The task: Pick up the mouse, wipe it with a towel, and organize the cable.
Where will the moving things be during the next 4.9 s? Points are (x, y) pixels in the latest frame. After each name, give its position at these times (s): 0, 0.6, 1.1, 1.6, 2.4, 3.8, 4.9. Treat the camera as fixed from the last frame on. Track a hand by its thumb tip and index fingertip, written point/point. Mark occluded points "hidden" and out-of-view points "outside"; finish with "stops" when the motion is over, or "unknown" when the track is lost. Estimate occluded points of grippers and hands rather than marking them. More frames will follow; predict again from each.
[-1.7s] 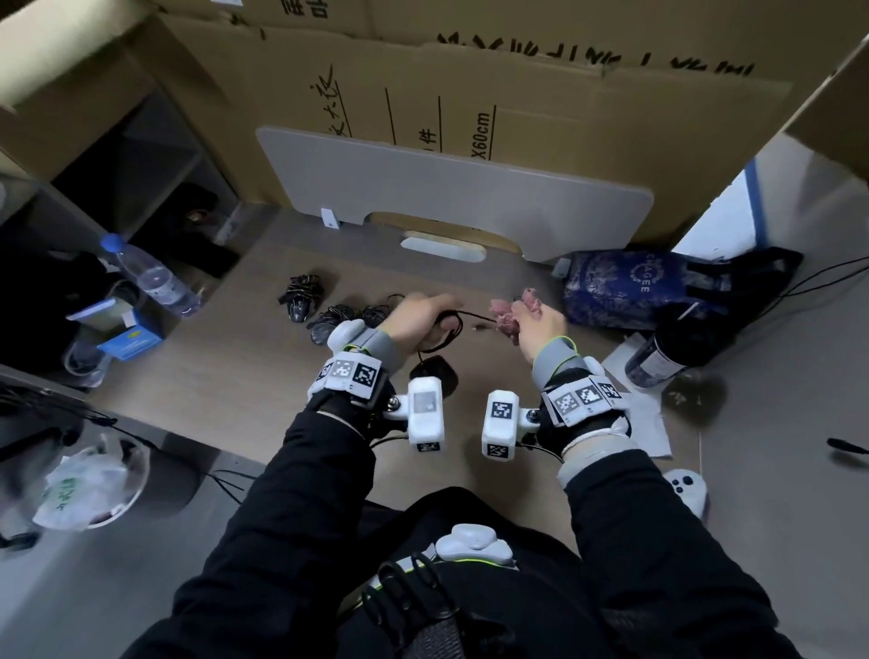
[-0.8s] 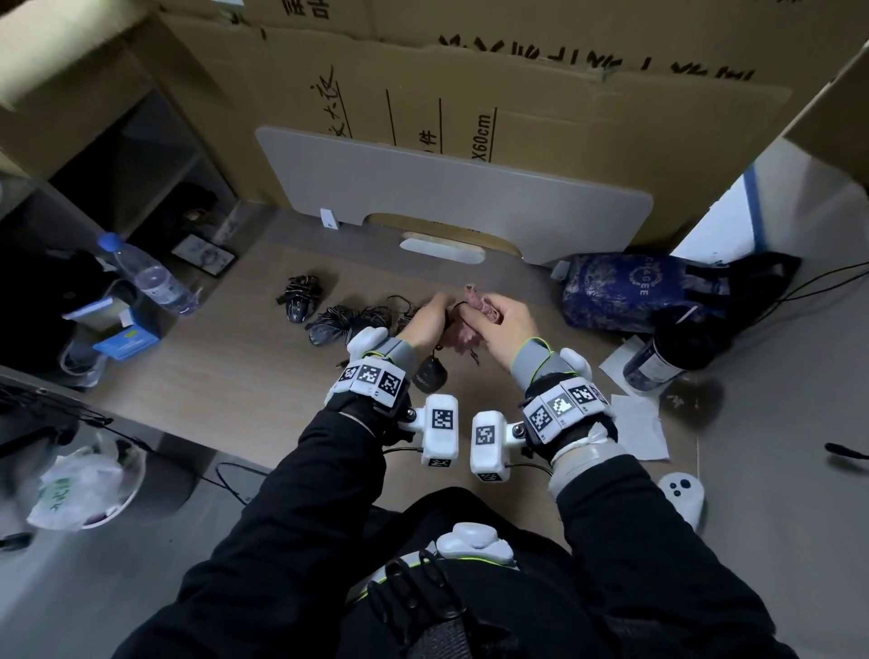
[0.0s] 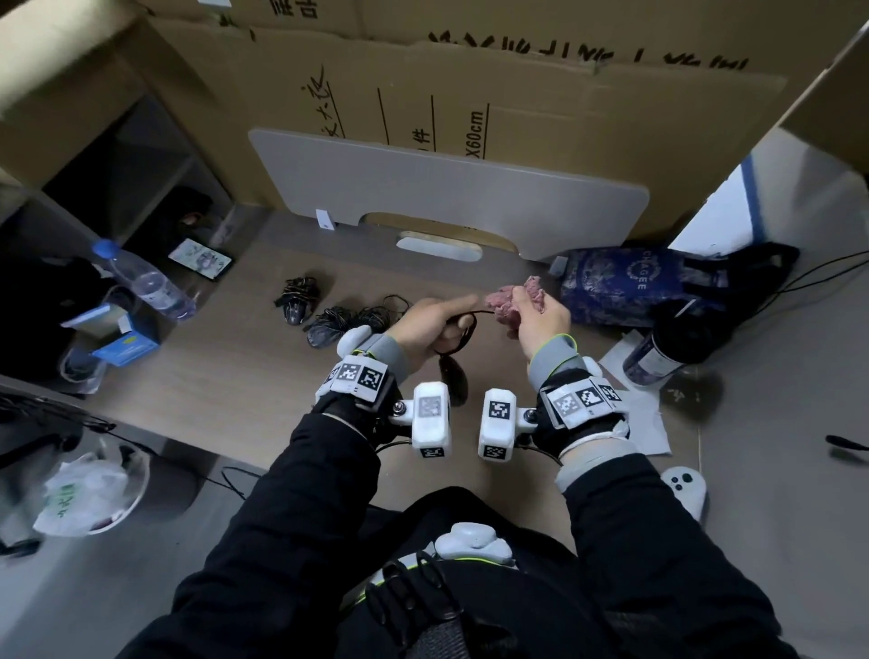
black wired mouse: (454, 379) (451, 363) (410, 353) (390, 355) (396, 345) (383, 350) (378, 348)
small pink towel: (513, 302) (529, 346) (465, 333) (499, 353) (435, 335) (475, 321) (478, 335)
left hand: (476, 297)/(458, 322) (473, 296)/(456, 302) (456, 310)/(453, 323) (453, 319)/(420, 329) (442, 298)/(442, 321) (435, 329)/(412, 341) (428, 321)/(409, 333)
right hand: (517, 289)/(509, 302) (532, 337)/(523, 347) (471, 323)/(468, 335) (504, 341)/(501, 349) (442, 320)/(441, 328) (462, 315)/(473, 308) (488, 309)/(489, 320)

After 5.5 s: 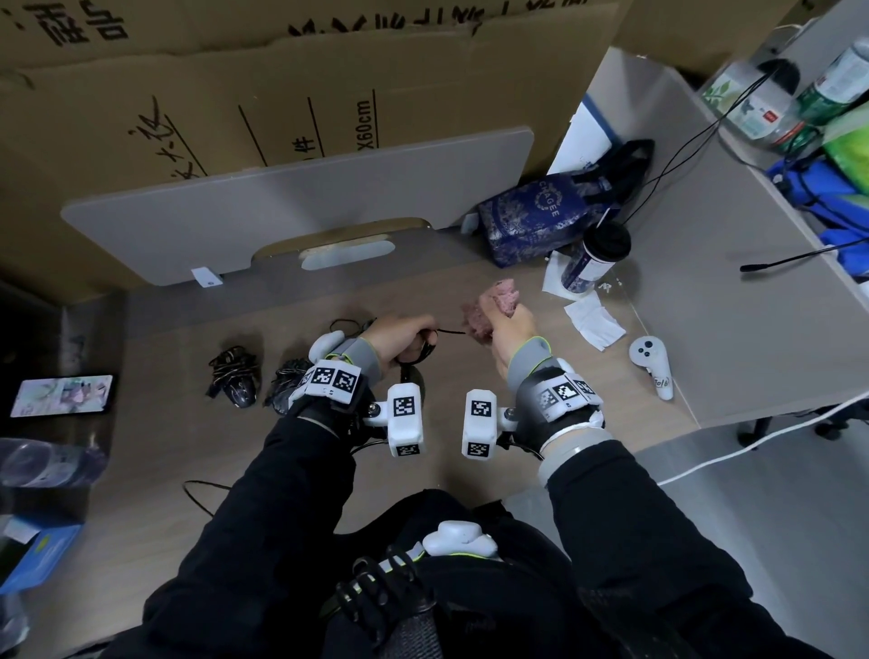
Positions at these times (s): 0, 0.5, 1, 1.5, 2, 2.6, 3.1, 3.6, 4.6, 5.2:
black wired mouse: (410, 375) (407, 371) (404, 370) (405, 367) (430, 344) (449, 347) (441, 317) (465, 302) (385, 284) (350, 268)
small pink towel: (489, 310) (486, 314) (491, 319) (494, 335) hidden hidden (431, 373) stops
left hand: (434, 325)/(429, 343) (424, 319)/(425, 334) (417, 314)/(419, 331) (410, 299)/(418, 316) (421, 261)/(424, 277) (383, 283)/(393, 291) (410, 291)/(422, 308) (416, 300)/(417, 297) (389, 267)/(397, 289) (343, 246)/(351, 250)
right hand: (476, 290)/(479, 306) (472, 305)/(475, 316) (483, 311)/(486, 324) (478, 335)/(480, 336) (425, 379)/(412, 332) (433, 344)/(432, 336) (441, 302)/(443, 296) (457, 282)/(465, 285) (405, 324)/(394, 314) (396, 304)/(386, 323)

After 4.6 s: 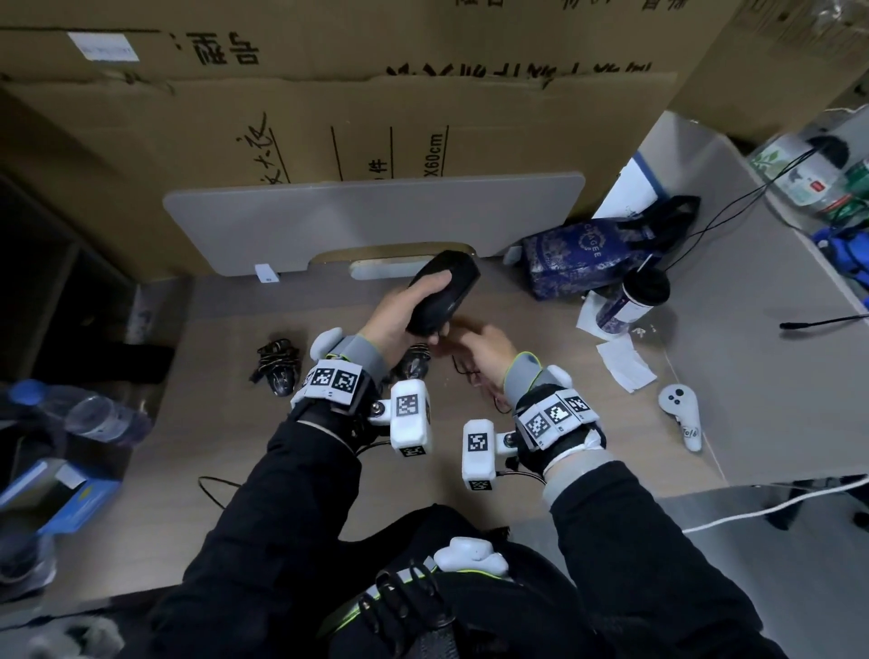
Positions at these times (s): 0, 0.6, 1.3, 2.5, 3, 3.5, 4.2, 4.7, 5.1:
black wired mouse: (443, 291) (414, 272) (418, 309) (417, 300) (446, 332) (428, 295) (459, 339) (422, 298) (452, 331)
left hand: (450, 275)/(451, 297) (415, 251)/(415, 258) (438, 294)/(408, 302) (428, 288)/(410, 282) (447, 277)/(442, 321) (433, 276)/(415, 277) (465, 306)/(466, 307) (423, 281)/(403, 282) (451, 281)/(450, 320)
right hand: (453, 331)/(443, 321) (449, 310)/(436, 327) (465, 308)/(475, 323) (425, 327)/(421, 337) (455, 300)/(461, 297) (430, 327)/(425, 343) (462, 297)/(470, 311) (430, 324)/(428, 338) (454, 284)/(465, 294)

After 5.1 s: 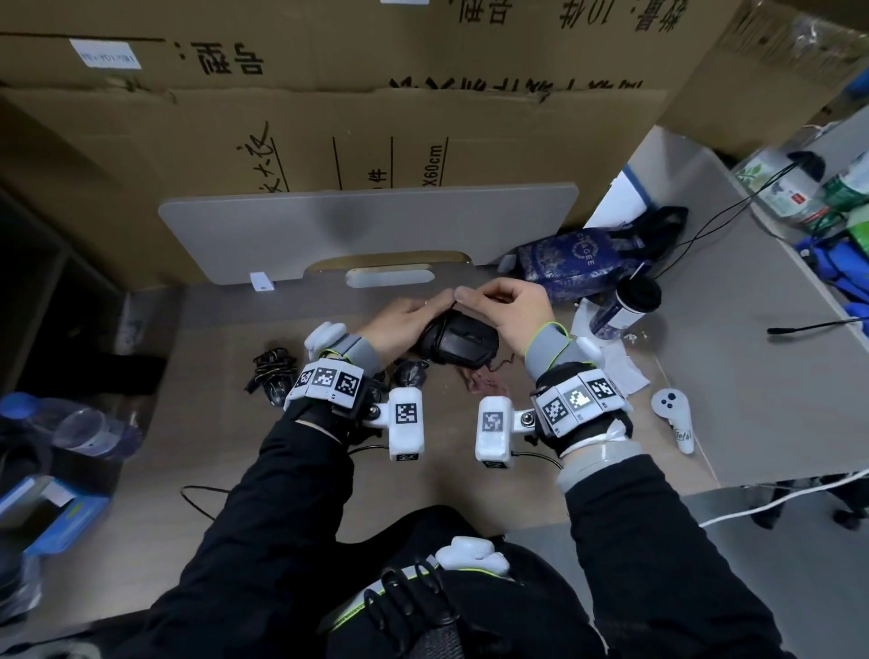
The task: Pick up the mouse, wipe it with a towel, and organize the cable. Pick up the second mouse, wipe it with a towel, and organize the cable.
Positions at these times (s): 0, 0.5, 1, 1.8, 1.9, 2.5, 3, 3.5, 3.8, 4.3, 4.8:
black wired mouse: (458, 338) (430, 299) (451, 341) (429, 317) (426, 325) (454, 336) (421, 309) (450, 322) (484, 324) (551, 361) (561, 394)
left hand: (457, 289)/(454, 328) (427, 275)/(418, 282) (449, 294)/(440, 331) (439, 299)/(418, 306) (440, 309)/(413, 319) (457, 297)/(456, 312) (431, 285)/(414, 297) (465, 303)/(470, 313) (491, 311)/(487, 319) (557, 361)/(541, 374) (554, 397)/(550, 387)
right hand: (460, 292)/(471, 302) (437, 333)/(434, 347) (451, 304)/(470, 311) (436, 333)/(440, 341) (436, 338)/(445, 344) (462, 316)/(462, 319) (439, 335)/(440, 331) (462, 315)/(460, 304) (497, 324)/(510, 312) (566, 358)/(563, 354) (569, 395)/(563, 388)

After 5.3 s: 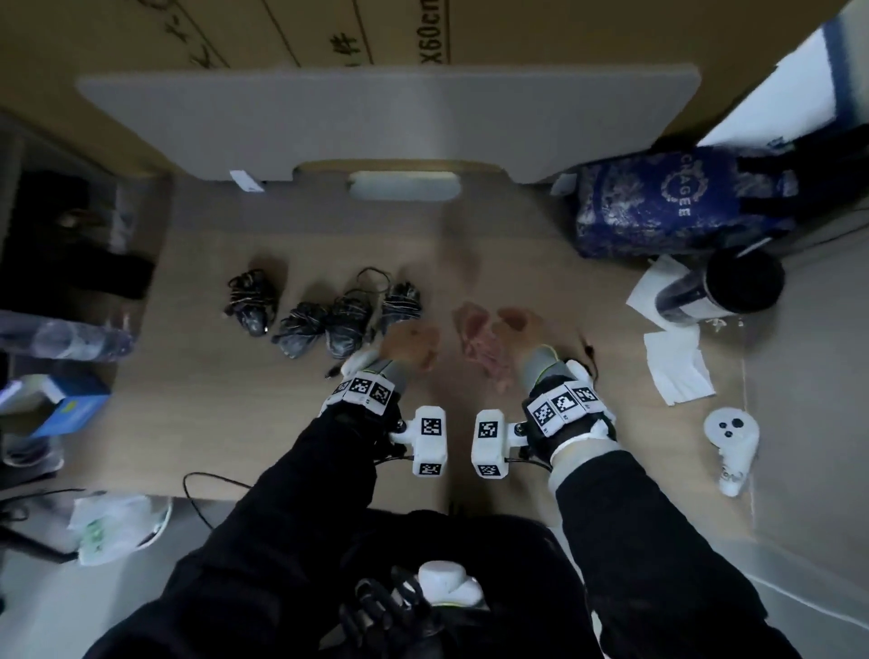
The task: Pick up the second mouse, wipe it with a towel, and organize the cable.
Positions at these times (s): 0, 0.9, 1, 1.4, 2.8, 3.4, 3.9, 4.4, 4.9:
small pink towel: (483, 342) (480, 330) (479, 330) (447, 346) (453, 319) (496, 319) (455, 286) (420, 294) (370, 309)
black wired mouse: (401, 306) (399, 336) (396, 335) (403, 322) (413, 348) (461, 325) (414, 340) (378, 338) (338, 322)
left hand: (451, 320)/(449, 336) (360, 336)/(359, 341) (361, 343)/(370, 345) (398, 325)/(394, 326) (424, 344)/(414, 328) (465, 337)/(459, 303) (391, 283)/(428, 325) (352, 279)/(386, 337) (328, 280)/(364, 306)
right hand: (494, 322)/(489, 319) (388, 338)/(412, 331) (383, 337)/(408, 332) (414, 349)/(419, 336) (445, 315)/(459, 287) (490, 329)/(482, 321) (451, 308)/(449, 280) (393, 283)/(397, 268) (318, 312)/(329, 288)

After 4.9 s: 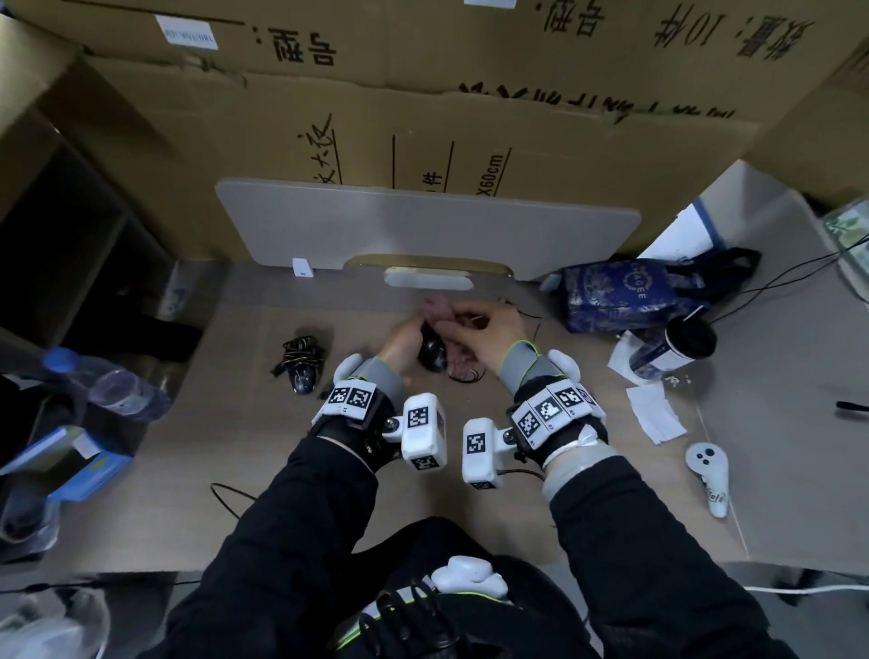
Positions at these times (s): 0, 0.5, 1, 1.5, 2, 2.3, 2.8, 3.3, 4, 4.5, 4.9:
small pink towel: (454, 340) (456, 327) (450, 335) (485, 322) (468, 325) (458, 318) (494, 297) (439, 310) (464, 288) (434, 301) (450, 339)
black wired mouse: (433, 348) (429, 323) (421, 319) (440, 338) (438, 351) (428, 344) (434, 344) (438, 358) (446, 348) (427, 338) (414, 323)
left hand: (434, 312)/(460, 331) (427, 291)/(461, 308) (415, 298)/(449, 313) (429, 307)/(454, 324) (425, 299)/(457, 342) (406, 300)/(447, 329) (411, 302)/(446, 322) (422, 309)/(455, 352) (444, 311)/(464, 334) (423, 297)/(456, 312) (384, 292)/(418, 300)
right hand: (438, 329)/(444, 313) (450, 321)/(463, 316) (442, 341)/(458, 327) (486, 311)/(488, 314) (463, 315)/(470, 308) (452, 320)/(461, 299) (486, 290)/(497, 289) (441, 320)/(449, 309) (458, 293)/(466, 284) (446, 311)/(444, 299) (439, 328)/(454, 324)

